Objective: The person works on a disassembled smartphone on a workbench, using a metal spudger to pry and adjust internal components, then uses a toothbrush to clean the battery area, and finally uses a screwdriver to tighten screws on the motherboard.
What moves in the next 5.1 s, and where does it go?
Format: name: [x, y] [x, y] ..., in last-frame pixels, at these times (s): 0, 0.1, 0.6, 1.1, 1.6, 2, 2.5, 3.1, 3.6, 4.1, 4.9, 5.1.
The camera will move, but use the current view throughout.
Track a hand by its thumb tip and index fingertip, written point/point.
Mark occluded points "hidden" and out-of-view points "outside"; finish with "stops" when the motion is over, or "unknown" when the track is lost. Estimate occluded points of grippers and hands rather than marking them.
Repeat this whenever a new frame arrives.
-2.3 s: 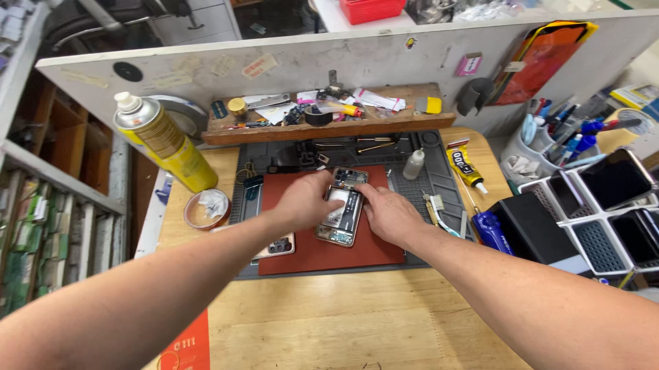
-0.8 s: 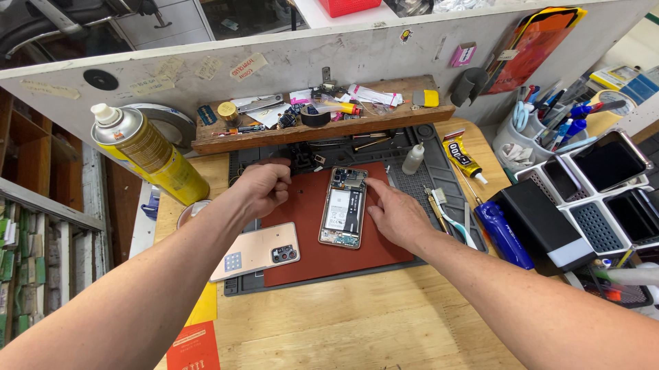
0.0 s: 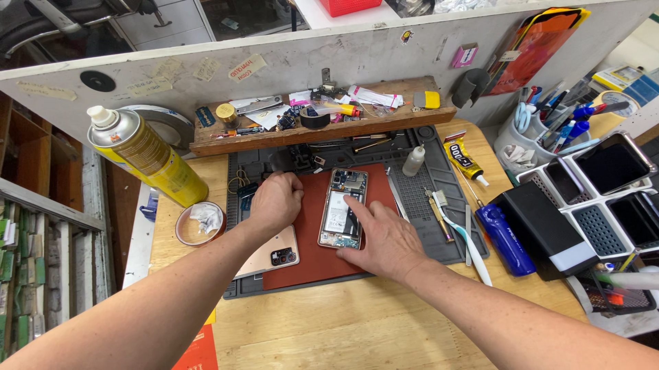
opened smartphone with exposed battery: [343, 209] [344, 203] [347, 197] [347, 197] [347, 197] [347, 197] [347, 197] [347, 197] [344, 197] [345, 197] stops
silver metal tweezers: [397, 197] [397, 197] [397, 197] [397, 197] [397, 197] [397, 197] [397, 197] [397, 197] [397, 197] [408, 221] [367, 224] [375, 231]
left hand: [300, 194]/[298, 192] [299, 192]/[298, 192] [328, 183]/[333, 188] [336, 196]/[340, 201] [332, 219]/[323, 215] [342, 227]/[325, 219] [334, 222]/[324, 220] [339, 225]/[326, 222] [325, 213]/[321, 217] [330, 215]/[326, 216] [342, 212]/[332, 215] [342, 209]/[332, 213]
right hand: [342, 257]/[350, 196] [343, 248]/[355, 192] [352, 195]/[350, 180] [348, 202]/[344, 195] [351, 223]/[346, 217] [351, 226]/[342, 221] [353, 220]/[347, 216] [346, 220]/[344, 217] [417, 182]/[424, 183] [393, 214]/[401, 208] [394, 205]/[392, 202] [395, 208]/[393, 205]

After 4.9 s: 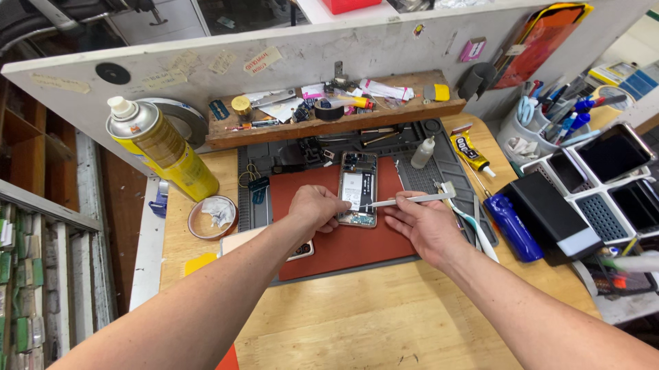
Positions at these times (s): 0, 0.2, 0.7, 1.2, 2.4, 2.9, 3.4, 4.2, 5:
silver metal tweezers: [409, 200] [411, 204] [410, 207] [412, 213] [418, 221] [418, 223] [419, 222] [435, 209] [431, 217]
right hand: [401, 198]/[398, 196] [401, 201]/[399, 198] [392, 198]/[390, 197] [392, 201]/[391, 201] [395, 205]/[395, 204] [395, 206]/[394, 204] [395, 207]/[394, 205] [415, 197]/[420, 199] [359, 238]/[355, 218]

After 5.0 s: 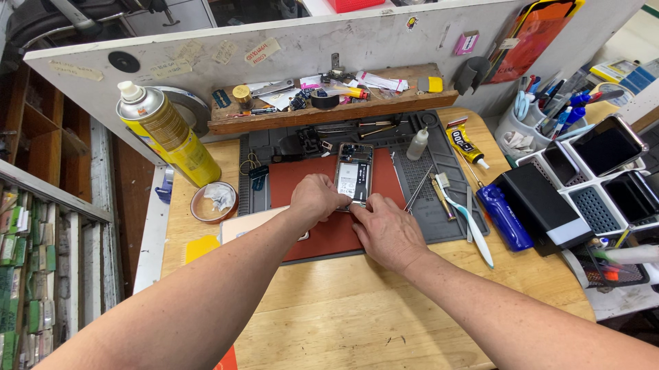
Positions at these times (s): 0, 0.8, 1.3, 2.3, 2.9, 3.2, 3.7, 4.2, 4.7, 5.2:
left hand: [350, 202]/[333, 201] [350, 203]/[334, 202] [349, 203]/[332, 203] [359, 201]/[351, 170] [358, 204]/[349, 170] [359, 203]/[344, 167] [359, 203]/[344, 168] [353, 206]/[342, 189] stops
right hand: [356, 228]/[353, 208] [355, 230]/[355, 209] [357, 229]/[353, 209] [374, 182]/[366, 166] [369, 181]/[358, 168] [369, 180]/[357, 167] [368, 182]/[359, 171] [378, 189]/[381, 179] [383, 186]/[384, 179] [432, 206]/[441, 198]

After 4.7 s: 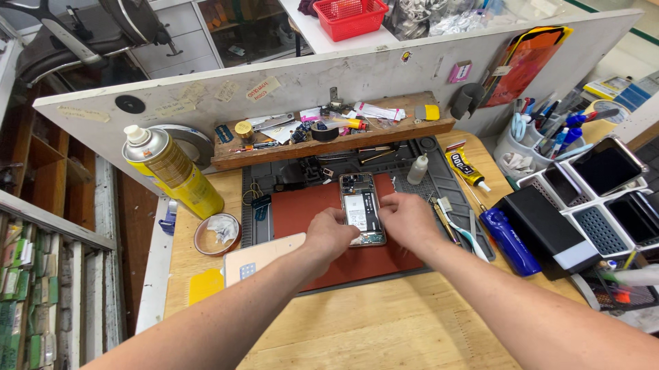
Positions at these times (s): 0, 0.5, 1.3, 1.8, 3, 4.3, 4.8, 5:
gold precision screwdriver: [444, 220] [437, 211] [428, 187] [406, 180] [441, 194] [397, 174] stops
left hand: [357, 231]/[346, 218] [349, 225]/[344, 217] [321, 201]/[322, 198] [322, 194]/[324, 196] [352, 208]/[351, 202] [364, 201]/[366, 196] [359, 194]/[360, 189] [357, 194]/[359, 188]
right hand: [386, 209]/[387, 201] [436, 227]/[445, 219] [415, 185]/[413, 186] [404, 174]/[400, 181] [438, 191]/[443, 190] [389, 172]/[393, 166] [391, 169]/[413, 138] [394, 168]/[415, 137]

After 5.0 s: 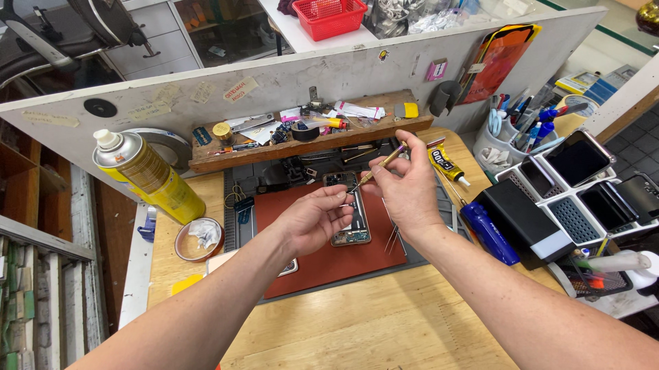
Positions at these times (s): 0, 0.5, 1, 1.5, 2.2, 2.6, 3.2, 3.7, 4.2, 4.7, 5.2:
gold precision screwdriver: [380, 168] [377, 167] [379, 171] [378, 177] [375, 200] [373, 208] [369, 208] [369, 208] [366, 211] hidden hidden
left hand: [341, 193]/[344, 188] [340, 193]/[344, 188] [342, 196]/[345, 191] [341, 196]/[347, 195] [350, 238]/[333, 234] [351, 236]/[337, 226] [350, 237]/[339, 227] [352, 236]/[340, 227] [351, 237]/[338, 230] stops
right hand: [377, 166]/[396, 134] [373, 167]/[392, 135] [372, 173]/[392, 142] [374, 178]/[392, 146] [365, 213]/[370, 182] [366, 218]/[369, 191] [363, 218]/[365, 191] [364, 218]/[366, 190] [360, 222]/[362, 193] [347, 216]/[347, 207] [361, 223]/[355, 213]

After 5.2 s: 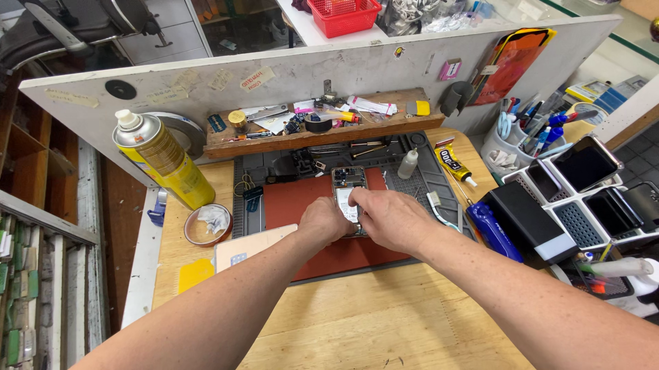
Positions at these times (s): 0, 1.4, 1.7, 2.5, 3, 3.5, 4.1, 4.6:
gold precision screwdriver: hidden [397, 197] [395, 196] [376, 182] [378, 188] stops
left hand: [356, 229]/[340, 225] [308, 191]/[308, 191] [316, 202]/[315, 203] [330, 192]/[337, 185] [335, 195]/[341, 190] [337, 198]/[342, 193] [342, 201]/[346, 194] [334, 198]/[335, 191]
right hand: [367, 217]/[361, 207] [394, 192]/[399, 181] [392, 193]/[397, 182] [374, 177]/[376, 165] [377, 182]/[380, 170] [375, 186]/[375, 171] [378, 184]/[381, 165] [380, 182]/[383, 163]

